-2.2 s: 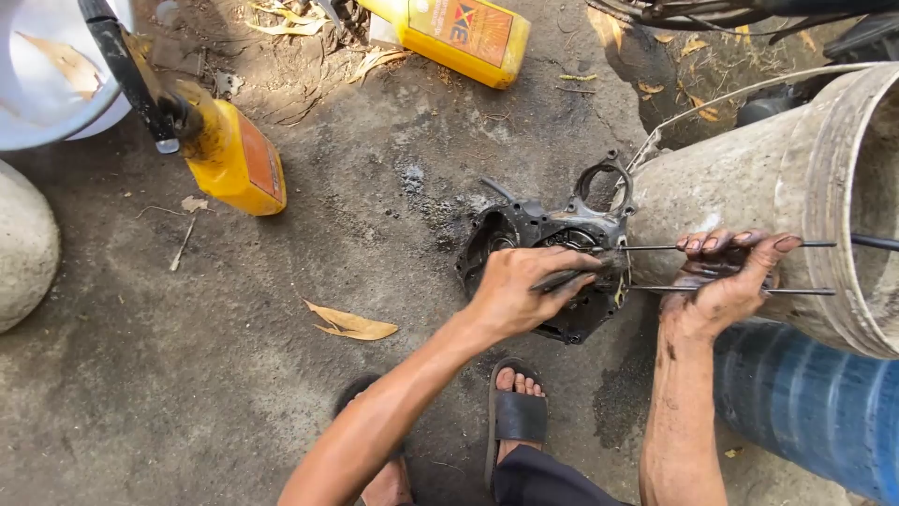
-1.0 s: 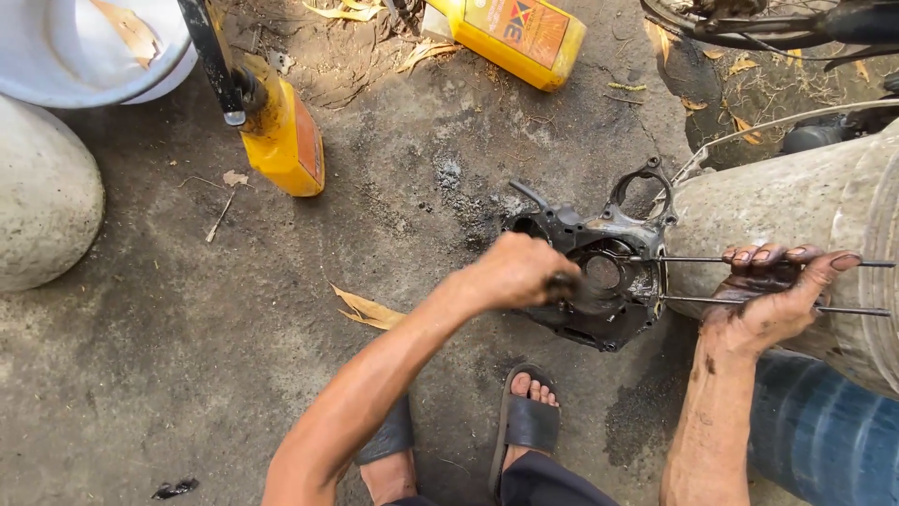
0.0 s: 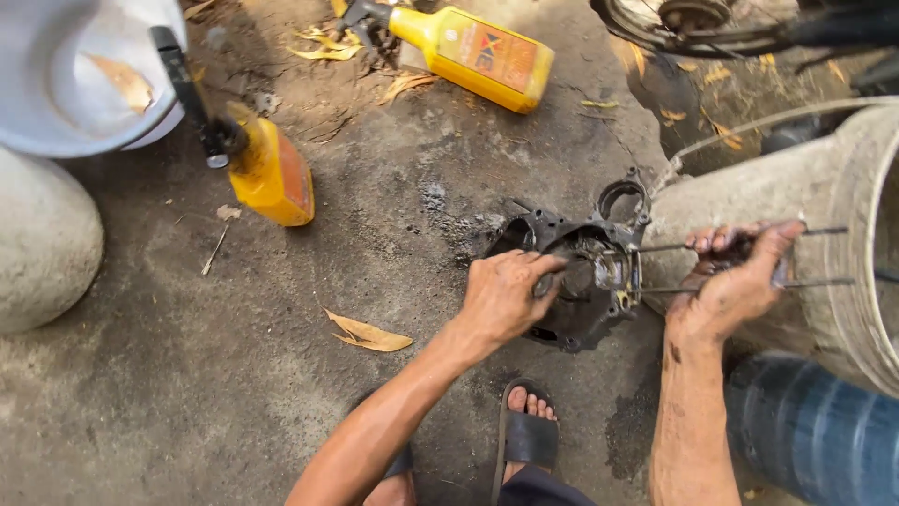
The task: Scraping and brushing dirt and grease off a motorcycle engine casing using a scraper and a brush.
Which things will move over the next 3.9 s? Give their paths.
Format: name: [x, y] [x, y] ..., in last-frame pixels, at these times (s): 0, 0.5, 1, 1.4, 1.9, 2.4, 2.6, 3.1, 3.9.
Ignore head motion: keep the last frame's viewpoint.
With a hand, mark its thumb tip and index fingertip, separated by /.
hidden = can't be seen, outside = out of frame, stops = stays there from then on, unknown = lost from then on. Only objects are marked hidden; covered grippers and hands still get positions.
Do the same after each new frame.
black-handled brush: [551, 277] [552, 250] [565, 259] [570, 252] [555, 241] [563, 277] [534, 274] [535, 254] [517, 277]
left hand: [560, 279]/[567, 260] [559, 256]/[561, 248] [575, 266]/[584, 253] [598, 262]/[608, 248] [584, 261]/[587, 245] [582, 282]/[591, 261] [541, 272]/[554, 259] [539, 263]/[540, 255] [534, 280]/[541, 263]
right hand: [793, 226]/[747, 232] [798, 221]/[745, 238] [785, 215]/[748, 230] [796, 219]/[750, 233] [797, 229]/[750, 236] [793, 220]/[745, 232] [783, 216]/[734, 229] [749, 208]/[702, 216] [770, 213]/[726, 222]

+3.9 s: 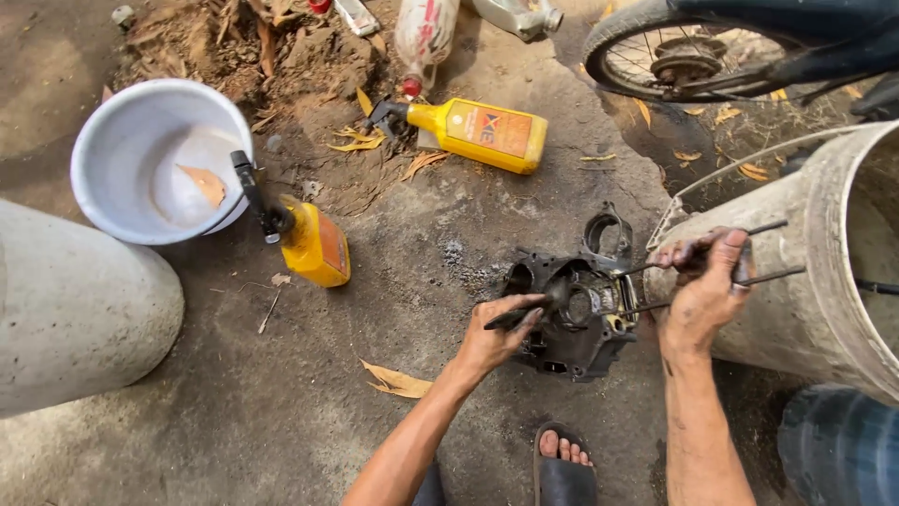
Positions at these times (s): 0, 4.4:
motorcycle engine casing: [573, 304] [493, 295]
right hand: [737, 234]/[702, 245] [640, 234]/[613, 247]

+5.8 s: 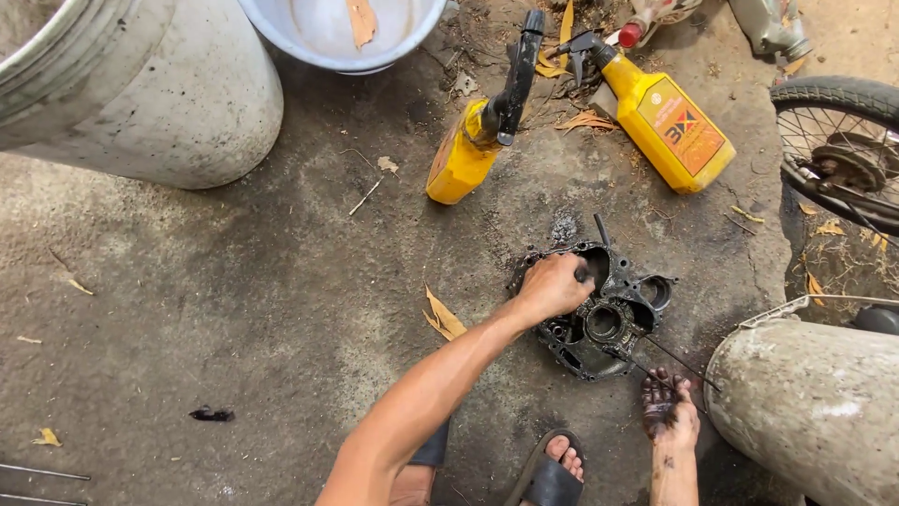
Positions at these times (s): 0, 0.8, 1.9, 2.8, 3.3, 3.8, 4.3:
black-handled brush: [583, 273] [578, 264] [607, 303] [558, 293] [600, 284] [645, 296] [585, 300]
yellow spray bottle with black trigger: [466, 150] [466, 150] [466, 150] [434, 162] [419, 365] [455, 392] [435, 404]
left hand: [593, 282]/[586, 271] [591, 278]/[582, 267] [651, 317]/[607, 308] [541, 133]/[523, 84] [538, 323]/[547, 285] [566, 347]/[554, 334] [551, 351]/[541, 334]
right hand: [680, 385]/[681, 383] [675, 384]/[668, 378] [616, 357]/[645, 303] [554, 311]/[565, 304] [586, 295]/[589, 292] [629, 291]/[651, 283] [569, 311]/[574, 304]

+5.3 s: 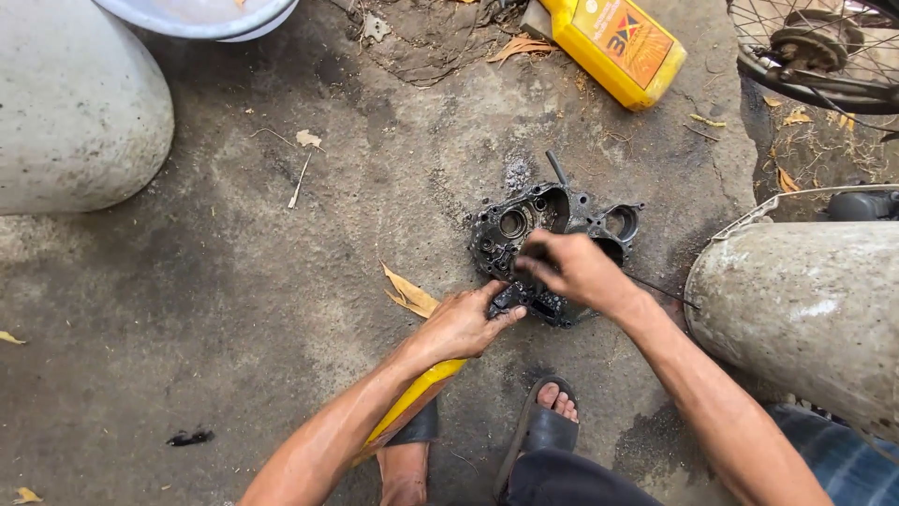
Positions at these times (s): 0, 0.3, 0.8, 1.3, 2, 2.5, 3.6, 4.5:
black-handled brush: [535, 256] [521, 260] [530, 259] [517, 263] [513, 261] [565, 200] [590, 272] [592, 289]
yellow spray bottle with black trigger: [419, 394] [418, 402] [380, 421] [390, 419] [385, 414] [440, 380] [423, 414] [488, 396]
left hand: [517, 312]/[506, 291] [517, 314]/[508, 289] [467, 330]/[471, 282] [481, 337]/[484, 294] [497, 344]/[498, 311] [534, 306]/[522, 293] [522, 339]/[518, 296] [602, 321]/[572, 283]
right hand: [525, 260]/[527, 257] [524, 268]/[525, 270] [527, 268]/[531, 265] [522, 271]/[520, 269] [520, 272]/[516, 261] [544, 225]/[549, 217] [584, 276]/[582, 267] [585, 308]/[584, 299]

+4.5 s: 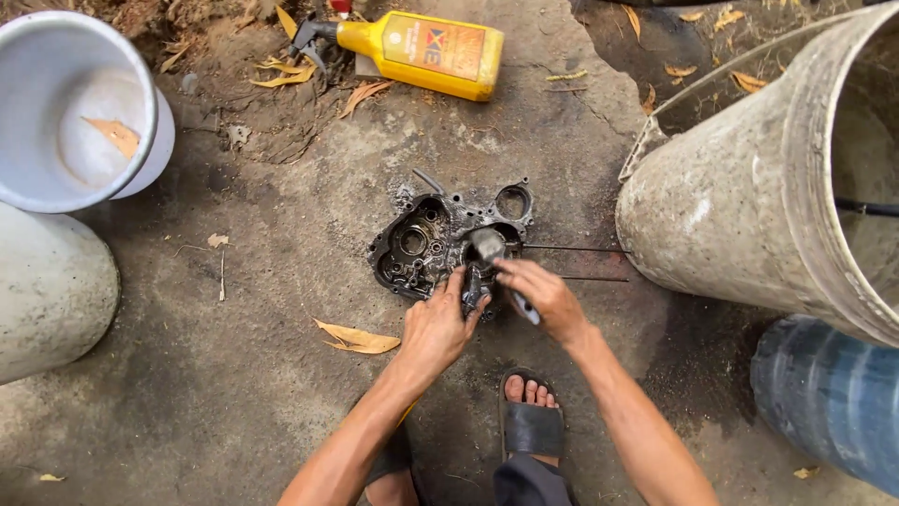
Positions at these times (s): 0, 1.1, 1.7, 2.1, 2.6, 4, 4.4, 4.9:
black-handled brush: [506, 273] [515, 269] [512, 269] [520, 268] [518, 265] [550, 284] [560, 290] [549, 289]
yellow spray bottle with black trigger: [407, 408] [411, 371] [443, 398] [420, 402] [424, 409] [430, 428] [372, 366] [373, 363]
left hand: [488, 302]/[463, 276] [475, 256]/[465, 250] [477, 262]/[477, 255] [459, 278]/[461, 263] [460, 279]/[462, 264] [519, 301]/[483, 272] [484, 290]/[474, 258] [507, 288]/[473, 257]
right hand: [508, 293]/[501, 285] [512, 282]/[512, 274] [516, 276]/[510, 268] [518, 288]/[517, 282] [519, 279]/[516, 273] [542, 292]/[543, 291] [552, 295]/[557, 295] [538, 291]/[541, 290]

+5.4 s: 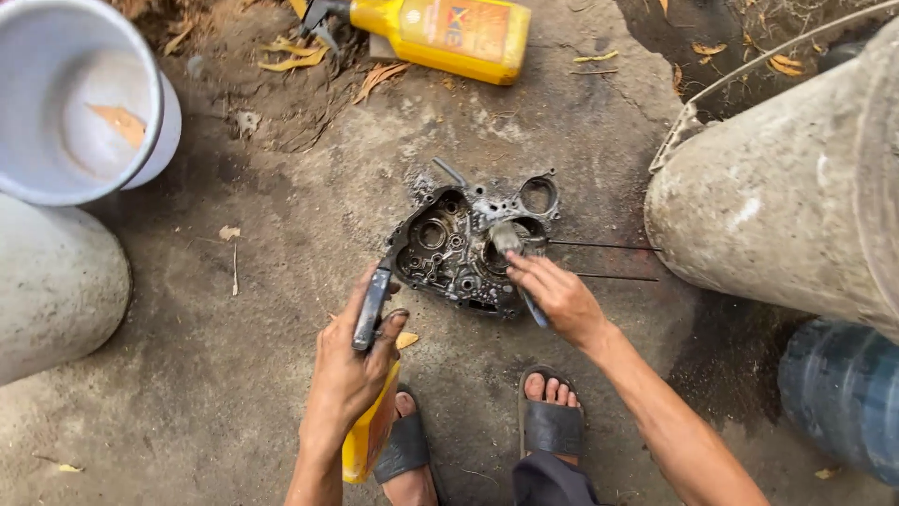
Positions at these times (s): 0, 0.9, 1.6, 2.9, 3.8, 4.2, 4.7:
black-handled brush: [518, 270] [538, 263] [495, 311] [456, 263] [472, 242] [481, 235] [484, 236]
yellow spray bottle with black trigger: [369, 417] [292, 394] [347, 371] [369, 416] [365, 415] [374, 411] [329, 426]
left hand: [402, 317]/[380, 266] [299, 332]/[254, 278] [452, 274]/[435, 238] [426, 307]/[404, 265] [402, 310]/[394, 278] [402, 310]/[392, 280] [444, 306]/[403, 268]
right hand: [527, 286]/[516, 271] [536, 276]/[536, 266] [477, 303]/[472, 294] [475, 267]/[453, 257] [476, 246]/[476, 243] [482, 239]/[478, 236] [482, 240]/[483, 245]

